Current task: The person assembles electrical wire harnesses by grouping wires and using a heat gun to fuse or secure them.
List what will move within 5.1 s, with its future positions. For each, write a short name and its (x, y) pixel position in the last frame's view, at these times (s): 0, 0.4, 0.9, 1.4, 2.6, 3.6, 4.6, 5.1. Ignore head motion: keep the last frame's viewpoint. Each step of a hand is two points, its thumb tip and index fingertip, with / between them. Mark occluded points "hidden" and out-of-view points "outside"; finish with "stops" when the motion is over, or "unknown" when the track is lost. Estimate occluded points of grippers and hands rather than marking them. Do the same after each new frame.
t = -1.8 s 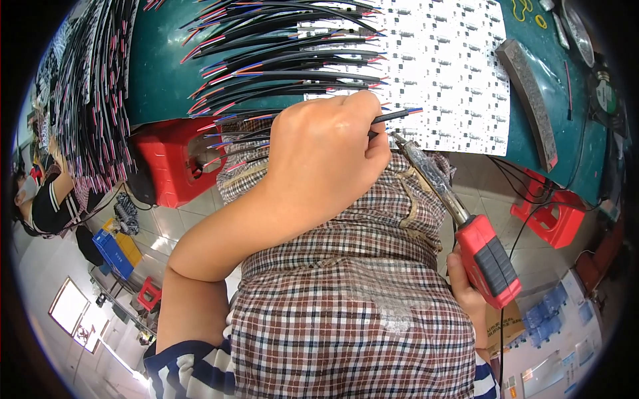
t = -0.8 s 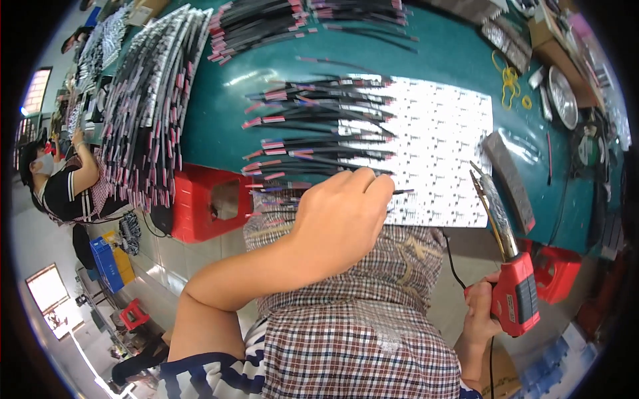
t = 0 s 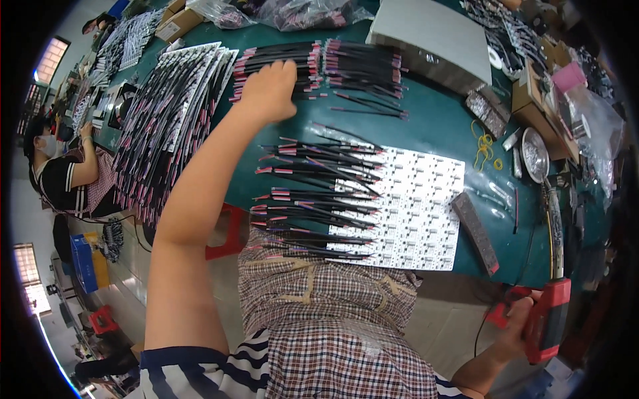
red soldering gun: (552, 297) (554, 269) (581, 285) hidden (517, 241) (479, 245) (484, 245) (480, 248)
bundle of black wires with red and white tips: (275, 88) (282, 101) (265, 89) (247, 69) (380, 129) (386, 153) (393, 156) (392, 150)
left hand: (285, 99)/(289, 76) (295, 107)/(297, 89) (286, 75)/(287, 68) (249, 65)/(259, 62) (389, 143)/(374, 144) (389, 162)/(381, 154) (387, 165)/(380, 158) (386, 159)/(380, 153)
right hand: (526, 299)/(535, 293) (526, 276)/(541, 264) (557, 294)/(561, 290) unknown

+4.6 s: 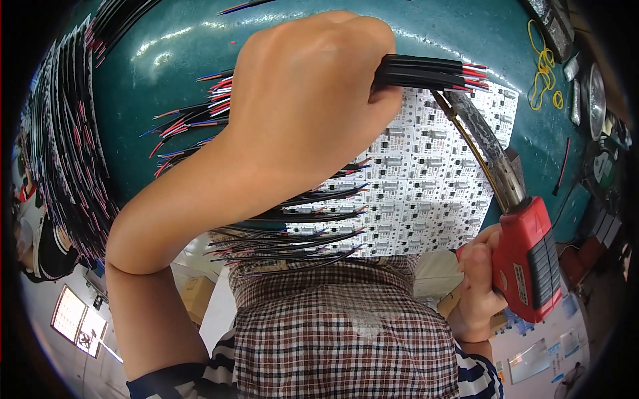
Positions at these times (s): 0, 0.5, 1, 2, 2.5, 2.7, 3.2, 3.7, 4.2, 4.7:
red soldering gun: (523, 227) (517, 230) (524, 236) (509, 239) (524, 245) (520, 244) (516, 243) (506, 235) (499, 230) (509, 234)
bundle of black wires with red and white tips: (389, 71) (386, 61) (386, 63) (384, 53) (378, 34) (379, 8) (370, 42) (377, 88) (380, 95) (385, 95)
left hand: (379, 81)/(362, 75) (376, 78)/(359, 68) (373, 78)/(357, 68) (385, 72)/(357, 68) (432, 42)/(403, 28) (455, 20)/outside (408, 62)/(383, 50) (387, 106)/(370, 90) (381, 104)/(354, 106) (385, 103)/(353, 105)
right hand: (469, 245)/(482, 248) (461, 249)/(476, 242) (463, 251)/(480, 238) (454, 253)/(465, 260) (470, 255)/(480, 255) (469, 253)/(479, 253) (468, 253)/(482, 246) (458, 252)/(474, 242) (452, 250)/(469, 235) (461, 252)/(476, 241)

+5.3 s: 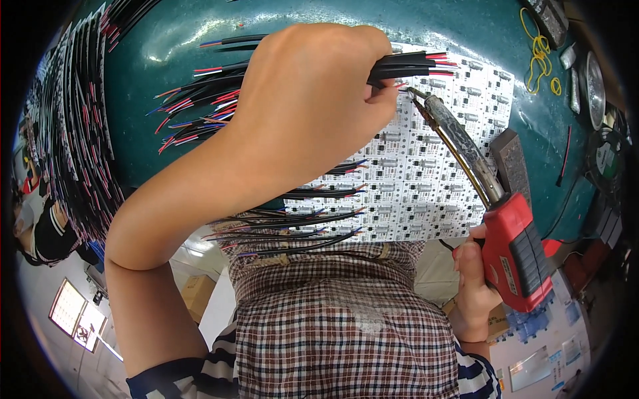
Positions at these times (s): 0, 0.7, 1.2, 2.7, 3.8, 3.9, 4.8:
red soldering gun: (509, 221) (509, 229) (510, 230) (503, 233) (503, 233) (502, 231) (506, 240)
bundle of black wires with red and white tips: (382, 68) (379, 61) (379, 59) (361, 87) (373, 101) (374, 101) (376, 93)
left hand: (383, 85)/(370, 76) (376, 85)/(370, 73) (370, 83)/(367, 71) (373, 106)/(361, 85) (372, 109)/(357, 106) (372, 109)/(357, 106) (367, 108)/(359, 98)
right hand: (468, 238)/(480, 237) (459, 250)/(473, 242) (459, 249)/(470, 251) (453, 252)/(469, 236) (452, 250)/(466, 241) (453, 251)/(467, 241) (451, 255)/(464, 247)

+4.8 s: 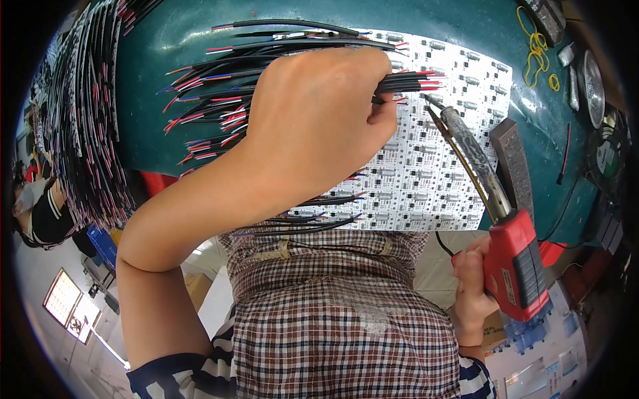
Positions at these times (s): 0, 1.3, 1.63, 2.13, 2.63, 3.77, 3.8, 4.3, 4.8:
red soldering gun: (512, 236) (513, 241) (512, 244) (501, 248) (486, 237) (489, 245) stops
bundle of black wires with red and white tips: (386, 84) (383, 66) (392, 0) (381, 123) (378, 115) (381, 109) stops
left hand: (377, 98)/(371, 89) (391, 88)/(378, 72) (395, 20)/(383, 5) (389, 123)/(377, 106) (383, 120)/(370, 111) stops
right hand: (457, 253)/(470, 245) (463, 253)/(476, 245) (466, 256)/(478, 247) (452, 261)/(467, 247) (434, 259)/(449, 242) (440, 261)/(453, 247) (443, 262)/(455, 249) (445, 256)/(448, 262) (445, 261)/(454, 260)

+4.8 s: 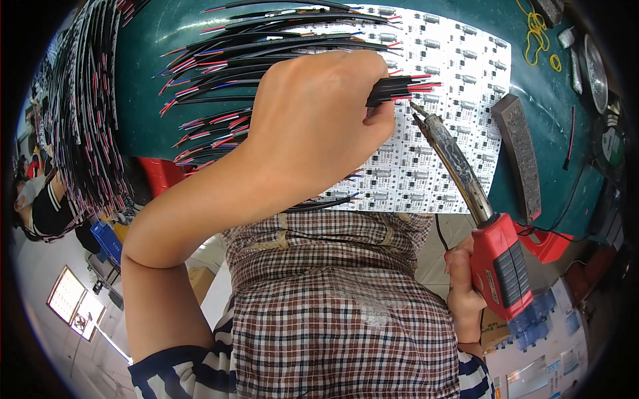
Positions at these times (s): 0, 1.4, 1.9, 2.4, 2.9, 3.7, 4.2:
red soldering gun: (496, 239) (501, 246) (499, 244) (483, 239) stops
bundle of black wires with red and white tips: (379, 90) (376, 41) (353, 81) (364, 110) (368, 112) (370, 99) (371, 93)
left hand: (383, 98)/(369, 91) (386, 51)/(375, 32) (374, 97)/(364, 81) (378, 117)/(370, 107) (373, 115)/(360, 111) (368, 113)/(364, 101) (372, 110)/(367, 105)
right hand: (451, 252)/(460, 252) (458, 253)/(461, 261) (454, 253)/(457, 261) (442, 251)/(452, 236) (432, 252)/(444, 232) (438, 253)/(448, 240) (443, 249)/(449, 251)

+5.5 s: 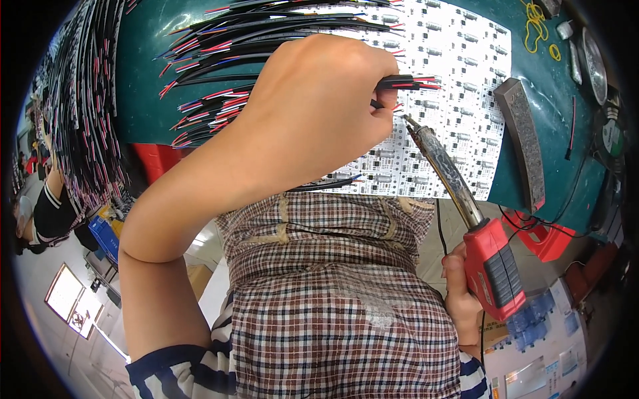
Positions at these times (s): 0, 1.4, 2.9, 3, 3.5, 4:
red soldering gun: (486, 244) (502, 235) (484, 249) (480, 246) (477, 240) (483, 247)
bundle of black wires with red and white tips: (386, 83) (390, 87) (372, 127) (372, 126) (372, 128) (371, 118)
left hand: (379, 100)/(372, 87) (378, 98)/(366, 90) (382, 127)/(374, 119) (383, 127)/(369, 121) (378, 127)/(363, 127) (376, 123)/(366, 119)
right hand: (446, 255)/(452, 254) (457, 246)/(465, 247) (440, 260)/(450, 249) (434, 261)/(447, 246) (431, 258)/(443, 242) (435, 263)/(448, 249)

